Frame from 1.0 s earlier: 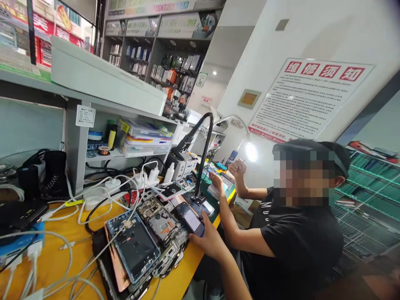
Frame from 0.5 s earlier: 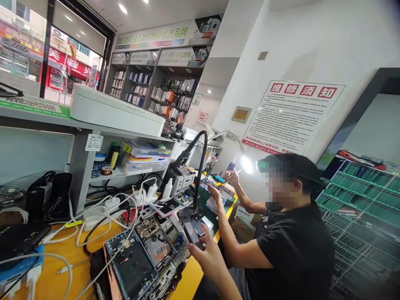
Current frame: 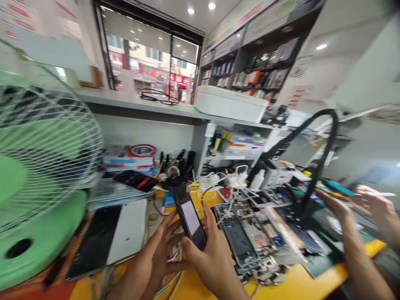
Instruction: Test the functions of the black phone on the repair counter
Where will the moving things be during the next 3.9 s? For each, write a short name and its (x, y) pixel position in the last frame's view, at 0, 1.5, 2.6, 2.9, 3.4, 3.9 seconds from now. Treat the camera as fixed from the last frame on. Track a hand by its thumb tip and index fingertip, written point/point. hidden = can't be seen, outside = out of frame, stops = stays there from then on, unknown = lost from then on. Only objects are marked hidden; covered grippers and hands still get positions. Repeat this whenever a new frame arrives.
black smartphone: (190, 218) (160, 222) stops
left hand: (160, 222)/(174, 214) (147, 235)/(159, 210) (148, 235)/(159, 214) (149, 236)/(160, 213) (148, 250)/(160, 211) (148, 254)/(161, 209)
right hand: (185, 240)/(201, 205) (164, 226)/(162, 212) (166, 219)/(162, 214) (174, 212)/(163, 214) (176, 210)/(163, 211) (178, 208)/(163, 211)

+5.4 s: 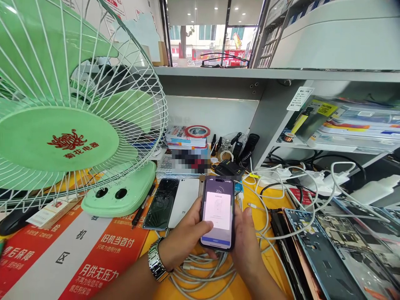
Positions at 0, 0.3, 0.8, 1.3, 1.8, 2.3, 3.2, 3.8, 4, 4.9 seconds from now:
black smartphone: (218, 212) (219, 215) (223, 222) (220, 216) (217, 215) (218, 216) (217, 213) (220, 217) (218, 214) (218, 215)
left hand: (217, 223)/(217, 198) (213, 235)/(219, 201) (213, 244)/(222, 204) (215, 223)/(216, 199) (213, 216)/(214, 199) (211, 237)/(219, 201) (211, 233)/(217, 200) (212, 238)/(219, 200) (210, 234)/(217, 200) (210, 232)/(218, 200)
right hand: (246, 206)/(217, 199) (248, 207)/(221, 199) (274, 195)/(243, 189) (237, 202)/(224, 203) (234, 203)/(222, 201) (234, 203)/(224, 209) (225, 209)/(219, 207) (227, 206)/(223, 208) (216, 224)/(221, 197) (228, 240)/(223, 196)

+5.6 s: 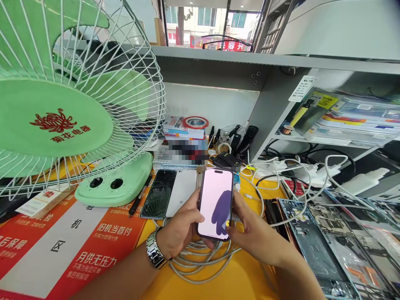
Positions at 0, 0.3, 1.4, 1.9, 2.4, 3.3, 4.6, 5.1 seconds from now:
black smartphone: (216, 204) (216, 204) (212, 196) (212, 196) (213, 196) (214, 199) (220, 207) (222, 210)
left hand: (207, 219)/(215, 189) (208, 220)/(216, 191) (207, 210)/(211, 182) (206, 210)/(211, 184) (207, 213)/(212, 184) (207, 211)/(215, 185) (211, 209)/(218, 188) (211, 207)/(219, 190)
right hand: (226, 227)/(221, 188) (225, 235)/(225, 187) (212, 222)/(226, 180) (225, 223)/(225, 181) (219, 218)/(224, 181) (216, 215)/(223, 185) (214, 208)/(228, 184) (215, 208)/(227, 186)

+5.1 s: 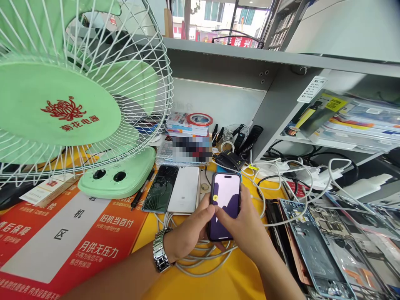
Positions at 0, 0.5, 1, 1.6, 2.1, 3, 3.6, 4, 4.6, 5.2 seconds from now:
black smartphone: (224, 207) (229, 217) (228, 220) (229, 224) (228, 224) (226, 217) (228, 217) (225, 213) stops
left hand: (214, 204)/(222, 187) (218, 210)/(228, 194) (221, 214)/(229, 198) (220, 212)/(234, 201) (211, 199)/(234, 199) (211, 203)/(231, 197) (215, 207)/(229, 199) (212, 203)/(225, 192) (216, 208)/(227, 194) (215, 209)/(227, 194)
right hand: (217, 205)/(230, 184) (230, 193)/(240, 181) (228, 195)/(241, 178) (247, 188)/(240, 187) (253, 195)/(243, 181) (237, 205)/(243, 178) (238, 199)/(239, 181) (225, 215)/(246, 173) (224, 212)/(247, 172) (223, 211)/(245, 172)

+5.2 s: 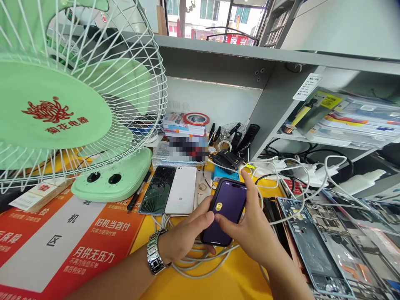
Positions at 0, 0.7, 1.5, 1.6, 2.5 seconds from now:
black smartphone: (224, 212) (217, 204) (210, 194) (211, 194) (214, 199)
left hand: (213, 210)/(224, 194) (203, 193)/(217, 184) (195, 185)/(216, 182) (194, 185)/(215, 182) (198, 190)/(216, 185)

